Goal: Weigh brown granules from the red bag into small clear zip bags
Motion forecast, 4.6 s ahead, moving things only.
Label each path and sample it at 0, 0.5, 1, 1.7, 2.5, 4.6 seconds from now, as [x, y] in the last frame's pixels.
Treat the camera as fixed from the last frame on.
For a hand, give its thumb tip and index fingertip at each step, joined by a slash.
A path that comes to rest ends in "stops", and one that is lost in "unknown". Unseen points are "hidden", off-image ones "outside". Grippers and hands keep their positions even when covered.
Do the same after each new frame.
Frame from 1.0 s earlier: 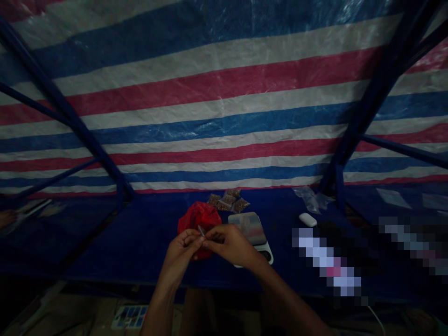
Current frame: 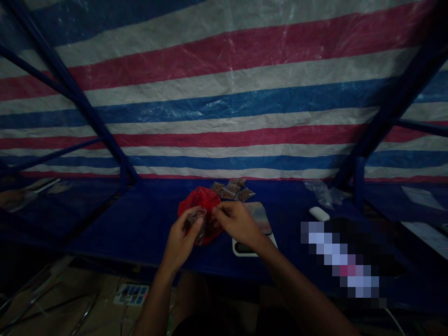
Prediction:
red plastic bag of granules: [201, 211] [201, 211] [201, 211] [201, 211] [201, 211] [197, 229]
small clear zip bag: [197, 220] [207, 215] [209, 212] [206, 212] [219, 202] [273, 202]
left hand: [202, 217]/[202, 209] [208, 223]/[203, 217] [208, 225]/[205, 214] [209, 220]/[206, 213] [205, 215]/[209, 205] [195, 238]/[196, 224]
right hand: [215, 210]/[213, 220] [227, 210]/[225, 216] [222, 216]/[220, 219] [217, 219]/[212, 218] [228, 204]/[228, 203] [211, 220]/[208, 218]

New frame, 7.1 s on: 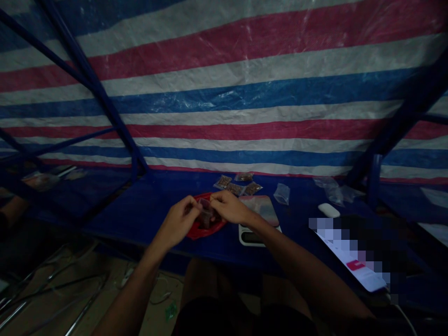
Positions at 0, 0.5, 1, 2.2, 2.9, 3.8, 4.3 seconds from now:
small clear zip bag: [204, 211] [201, 204] [203, 208] [200, 209] [202, 207] [264, 187] [264, 187]
small clear zip bag: [251, 189] [251, 189] hidden [253, 188] [255, 179] [287, 159] [239, 178]
left hand: [201, 207]/[200, 211] [210, 205]/[209, 202] [203, 215]/[202, 206] [199, 217]/[194, 209] [209, 216]/[200, 209] unknown
right hand: [212, 204]/[213, 213] [221, 189]/[222, 201] [233, 181]/[237, 189] [257, 192]/[251, 192] [259, 184]/[258, 185] [288, 163]/[288, 165] [242, 180]/[243, 178]

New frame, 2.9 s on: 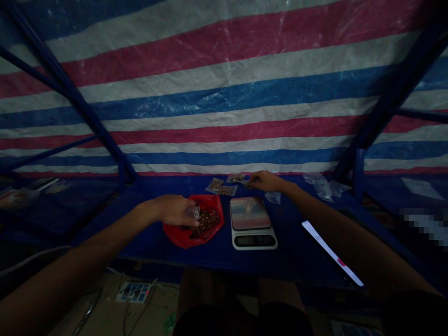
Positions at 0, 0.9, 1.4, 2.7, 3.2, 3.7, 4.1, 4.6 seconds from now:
small clear zip bag: [194, 214] [255, 188] stops
small clear zip bag: [246, 181] [272, 160] [226, 183] [186, 211] [194, 212] [193, 210] stops
right hand: [250, 185]/[250, 186] [275, 164]/[276, 166] [231, 184]/[232, 182] [197, 207]/[204, 219] [208, 196]/[216, 207] [212, 198]/[220, 207] [213, 200]/[218, 208] [211, 206]/[214, 213]

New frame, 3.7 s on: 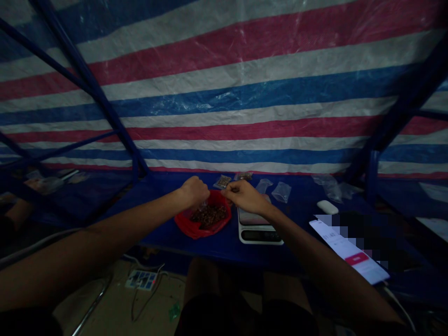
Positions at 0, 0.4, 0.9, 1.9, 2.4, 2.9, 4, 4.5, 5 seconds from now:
small clear zip bag: [202, 203] [201, 204] [200, 203] [247, 173] [272, 181] stops
small clear zip bag: [236, 186] [236, 186] [236, 186] [236, 186] [243, 184] [227, 180] [202, 204] stops
left hand: [196, 208]/[199, 205] [196, 203]/[205, 199] [198, 209]/[202, 197] [215, 193]/[220, 191] [242, 191]/[248, 187] [234, 189]/[238, 172] [211, 210]/[213, 192] [211, 212]/[211, 200] [200, 212]/[201, 204]
right hand: [221, 191]/[229, 200] [222, 194]/[227, 201] [220, 199]/[223, 206] [257, 175]/[258, 181] [274, 177]/[278, 187] [239, 177]/[244, 188] [208, 199]/[211, 202] [208, 191]/[213, 197] [330, 199]/[332, 192]

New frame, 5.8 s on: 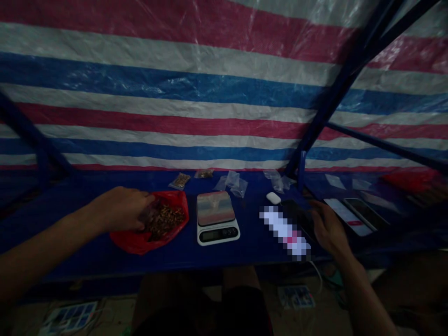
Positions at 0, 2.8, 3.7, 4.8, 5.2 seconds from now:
small clear zip bag: [149, 215] [178, 184] [221, 182] stops
small clear zip bag: [204, 174] hidden [205, 174] [132, 217] [141, 217]
right hand: [312, 211]/[309, 201] [187, 177]/[185, 181] [231, 171]/[229, 172] [124, 206]/[130, 220] [144, 209]/[157, 213]

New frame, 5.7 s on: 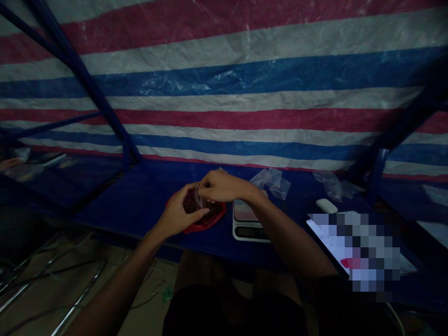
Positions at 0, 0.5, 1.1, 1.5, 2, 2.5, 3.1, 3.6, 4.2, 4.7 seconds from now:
small clear zip bag: [197, 198] [193, 199] [194, 196] [195, 197] [196, 198] [192, 195] [195, 177] [259, 169] [259, 169] hidden
left hand: [206, 210]/[201, 188] [202, 207]/[200, 193] [187, 208]/[190, 193] [186, 206]/[191, 192] [195, 206]/[188, 200] [185, 207]/[195, 196] [189, 192]/[200, 178] [244, 169]/[240, 160] [217, 174]/[211, 176] [218, 164]/[214, 167]
right hand: [198, 192]/[206, 202] [206, 196]/[217, 201] [212, 185]/[215, 191] [213, 184]/[215, 190] [212, 185]/[214, 190] [215, 184]/[214, 188] [225, 174]/[221, 175] [253, 154]/[251, 157] [242, 162]/[241, 163] [225, 168]/[227, 171]

